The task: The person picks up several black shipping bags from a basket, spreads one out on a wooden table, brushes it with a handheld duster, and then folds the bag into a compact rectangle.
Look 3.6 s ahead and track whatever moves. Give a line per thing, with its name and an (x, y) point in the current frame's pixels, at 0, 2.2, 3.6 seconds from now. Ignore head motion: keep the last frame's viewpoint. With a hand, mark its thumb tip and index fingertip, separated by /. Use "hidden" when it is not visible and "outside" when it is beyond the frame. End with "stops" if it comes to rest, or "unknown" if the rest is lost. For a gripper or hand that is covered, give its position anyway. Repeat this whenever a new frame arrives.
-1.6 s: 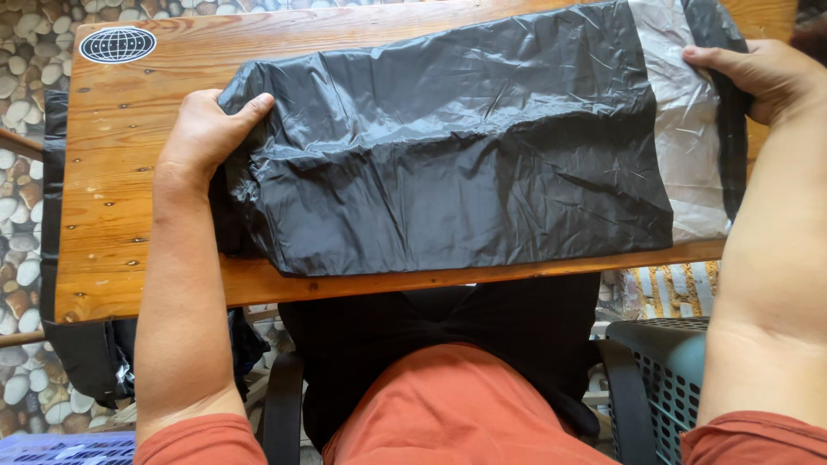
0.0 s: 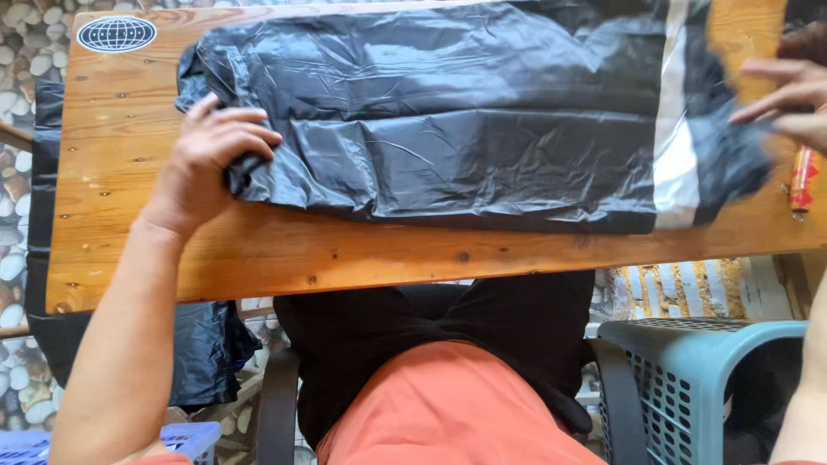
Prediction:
black plastic bag with silver stripe: (472, 114) (462, 127) (462, 127)
feather duster with orange handle: (804, 149) (778, 32) (726, 138)
left hand: (264, 170)/(270, 166) (230, 119)/(202, 93) (238, 128)/(195, 93)
right hand: (761, 123)/(732, 114) (763, 75)/(764, 72) (669, 212)/(692, 179)

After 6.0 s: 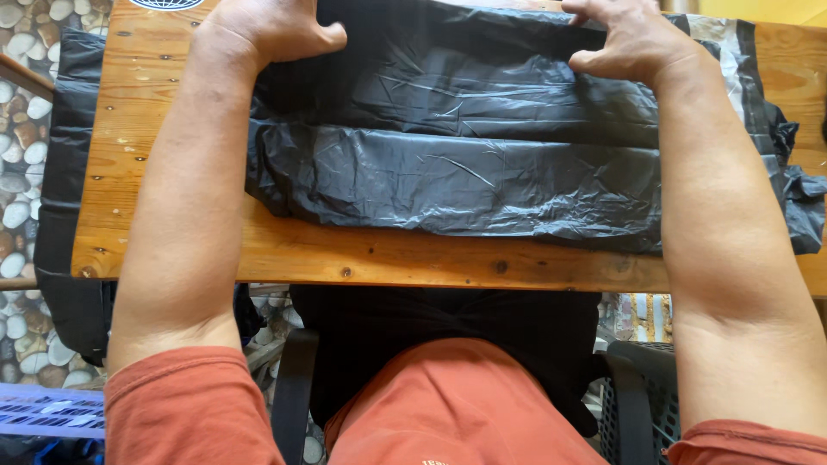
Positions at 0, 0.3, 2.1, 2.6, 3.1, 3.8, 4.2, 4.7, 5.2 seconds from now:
black plastic bag with silver stripe: (517, 127) (506, 129) (524, 119) (541, 108) stops
feather duster with orange handle: hidden hidden (800, 165) (799, 142) (797, 117) (595, 178) (661, 156) (527, 163) outside
right hand: (579, 70)/(569, 26) (609, 64)/(610, 35) (676, 231)/(699, 160) unknown

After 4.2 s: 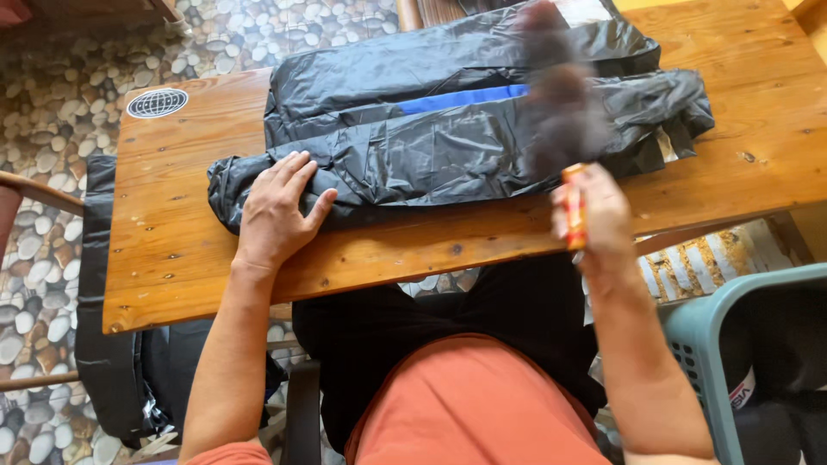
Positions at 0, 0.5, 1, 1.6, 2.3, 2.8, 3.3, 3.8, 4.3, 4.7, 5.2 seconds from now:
black plastic bag with silver stripe: (465, 116) (465, 116) (465, 116) (465, 116) (454, 144) (433, 161) (430, 171) (426, 174) (426, 171) (433, 163) (449, 162)
feather duster with orange handle: (563, 129) (459, 162) (661, 31) (743, 71) (724, 79) stops
left hand: (338, 202)/(316, 169) (330, 192)/(316, 171) (349, 156)/(326, 137) (346, 162)/(319, 137) (335, 179)/(307, 156) (359, 162)/(339, 135) (446, 131)/(431, 126) (442, 137)/(425, 118) (444, 129)/(429, 131) (412, 139)/(397, 125) (301, 154)/(274, 111)
right hand: (576, 188)/(571, 173) (511, 220)/(510, 195) (658, 52)/(676, 44) (745, 107)/(784, 87) (649, 151)/(661, 124) (587, 115)/(575, 65) (562, 102)/(561, 88) (574, 93)/(585, 61) (522, 278)/(483, 224) (529, 185)/(502, 168) (508, 78)/(532, 33)

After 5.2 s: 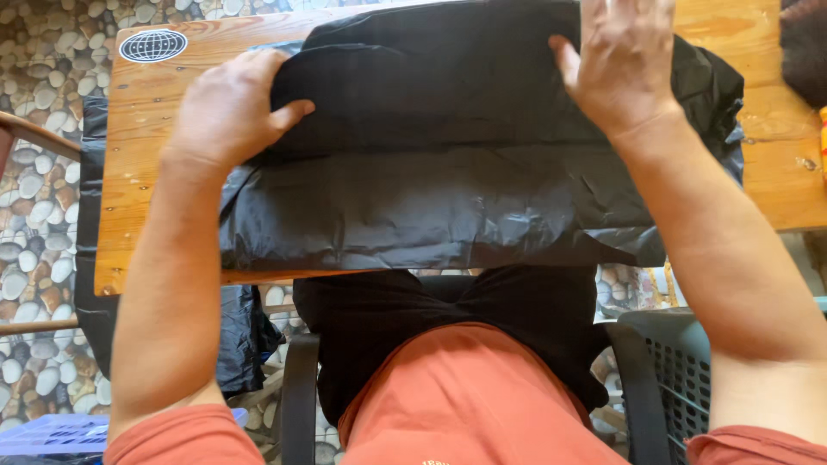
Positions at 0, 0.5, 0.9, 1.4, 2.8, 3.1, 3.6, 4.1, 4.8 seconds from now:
black plastic bag with silver stripe: (472, 142) (452, 148) (454, 152) (438, 155) (441, 136) (447, 138) (439, 137) (436, 136) (428, 130)
left hand: (310, 119)/(282, 67) (323, 116)/(321, 79) (272, 285)/(245, 196) (199, 252)/(197, 194) (300, 135)/(265, 88) (301, 127)/(270, 89) (295, 129)/(259, 85) (314, 85)/(295, 65) (310, 79)/(294, 69)
right hand: (551, 51)/outside (501, 159)/(500, 105) (559, 269)/(537, 205) (595, 233)/(575, 188) (585, 79)/(606, 39) (557, 88)/(568, 55) (693, 72)/(723, 47) (648, 94)/(674, 83) (637, 66)/(675, 47)

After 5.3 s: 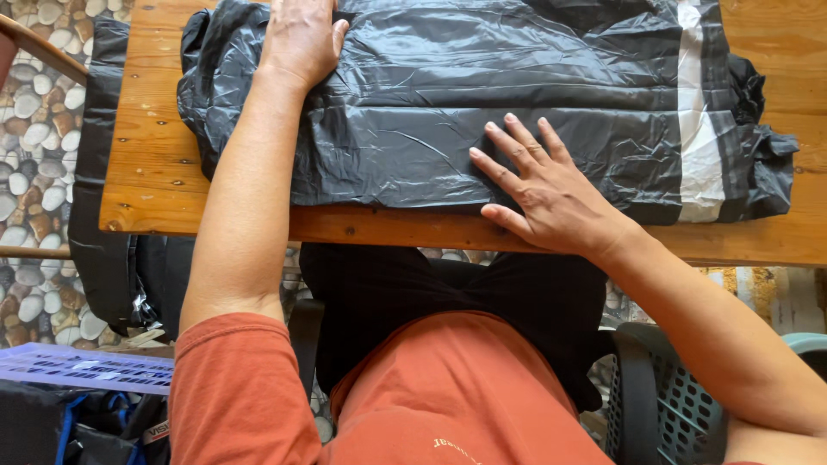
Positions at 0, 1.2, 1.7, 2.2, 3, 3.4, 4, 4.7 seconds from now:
black plastic bag with silver stripe: (485, 97) (474, 99) (475, 97) (480, 101) (456, 102) (449, 105) (491, 89) (508, 92)
right hand: (484, 215)/(474, 154) (631, 132)/(664, 102) (516, 222)/(496, 166) (518, 193)/(488, 159) (542, 165)/(546, 147) (540, 113)/(573, 91) (625, 70)/(668, 32) (608, 40)/(642, 46)

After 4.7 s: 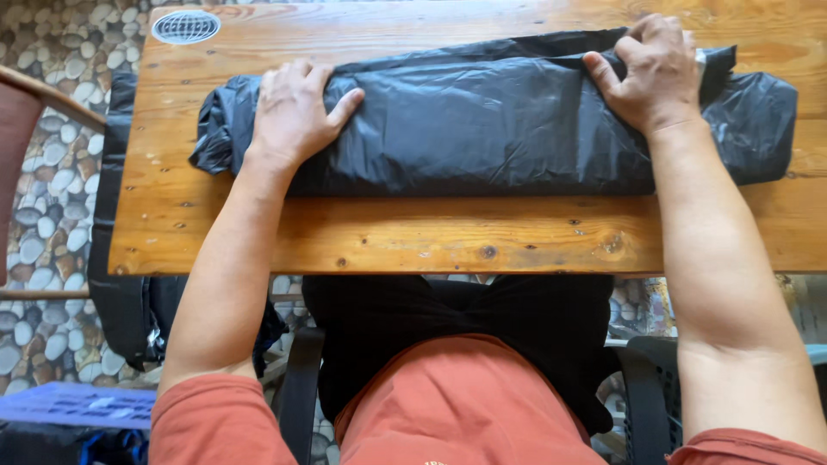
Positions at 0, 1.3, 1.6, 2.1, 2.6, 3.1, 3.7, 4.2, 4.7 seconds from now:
black plastic bag with silver stripe: (491, 119) (477, 123) (482, 114) (455, 164) (454, 149) (463, 152) (458, 154) (458, 138) (476, 129)
left hand: (361, 102)/(331, 82) (391, 127)/(369, 90) (385, 130)/(367, 115) (356, 241)/(370, 217) (407, 233)/(378, 191) (456, 106)/(422, 78) (440, 105)/(435, 69) (418, 145)/(412, 126) (436, 164)/(435, 177)
right hand: (584, 63)/(620, 65) (558, 109)/(565, 49) (601, 109)/(625, 87) (595, 257)/(560, 226) (544, 269)/(555, 211) (612, 97)/(632, 42) (612, 109)/(601, 21) (624, 116)/(615, 117) (693, 134)/(696, 111)

